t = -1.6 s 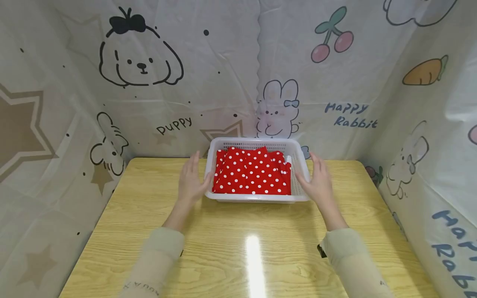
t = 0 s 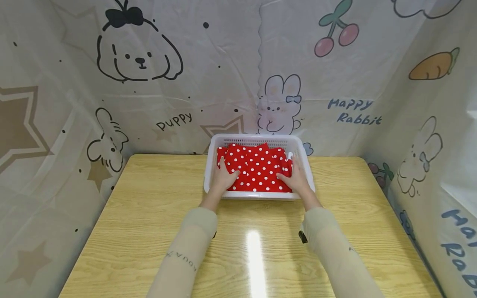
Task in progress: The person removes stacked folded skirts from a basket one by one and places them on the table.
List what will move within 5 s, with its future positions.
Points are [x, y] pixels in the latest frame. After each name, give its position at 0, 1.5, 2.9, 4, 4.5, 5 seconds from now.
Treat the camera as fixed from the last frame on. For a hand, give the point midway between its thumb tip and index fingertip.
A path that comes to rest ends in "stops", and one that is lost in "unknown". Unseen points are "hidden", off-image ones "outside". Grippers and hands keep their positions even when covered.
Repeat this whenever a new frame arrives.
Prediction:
red polka-dot skirt: [254, 169] [254, 168] [250, 163] [187, 185] [154, 207] [143, 232]
left hand: [230, 163] [231, 165] [223, 156] [159, 178] [124, 201] [113, 227]
right hand: [283, 164] [280, 167] [279, 161] [223, 188] [194, 210] [183, 233]

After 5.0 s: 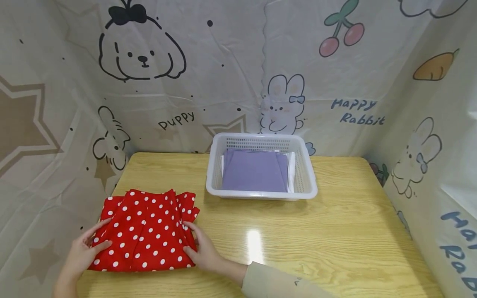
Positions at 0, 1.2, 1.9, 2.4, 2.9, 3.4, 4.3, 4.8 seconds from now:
red polka-dot skirt: [146, 232] [149, 243] stops
left hand: [115, 226] [117, 238] [134, 211] [191, 180] [222, 162] [233, 158] [233, 166] [235, 168]
right hand: [185, 232] [186, 242] [210, 219] [241, 183] [267, 166] [273, 163] [279, 166] [277, 167]

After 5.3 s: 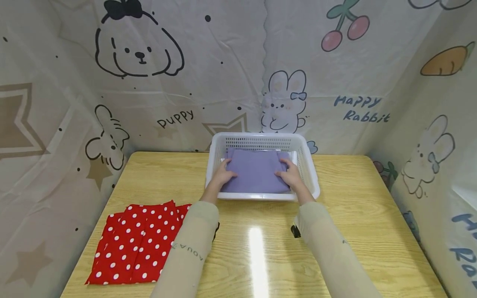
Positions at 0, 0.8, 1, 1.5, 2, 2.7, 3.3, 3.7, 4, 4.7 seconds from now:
folded purple skirt: [256, 171] [256, 171] [256, 168] [252, 173] [246, 193] [243, 219] [242, 233] [242, 243] stops
left hand: [234, 165] [233, 164] [232, 161] [226, 166] [218, 187] [213, 213] [213, 227] [215, 235] stops
right hand: [277, 165] [278, 160] [279, 158] [277, 165] [272, 187] [271, 214] [270, 227] [268, 236] [269, 236] [272, 234]

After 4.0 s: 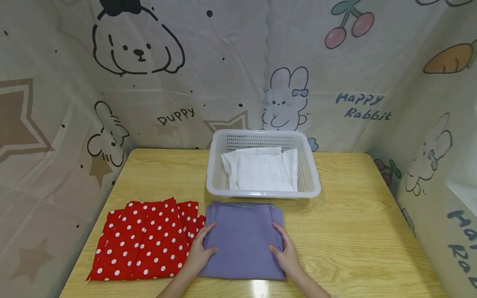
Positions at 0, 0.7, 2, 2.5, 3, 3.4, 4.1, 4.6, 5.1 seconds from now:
folded white skirt: [261, 170] [261, 170] [261, 170] [262, 167] [261, 167] [261, 167] [263, 164] [270, 156] [294, 159]
left hand: [217, 232] [218, 231] [241, 163] [237, 163] [238, 164] [241, 166] [242, 162] [249, 156] [268, 165]
right hand: [270, 233] [273, 231] [288, 164] [285, 165] [284, 166] [282, 166] [284, 160] [295, 151] [320, 157]

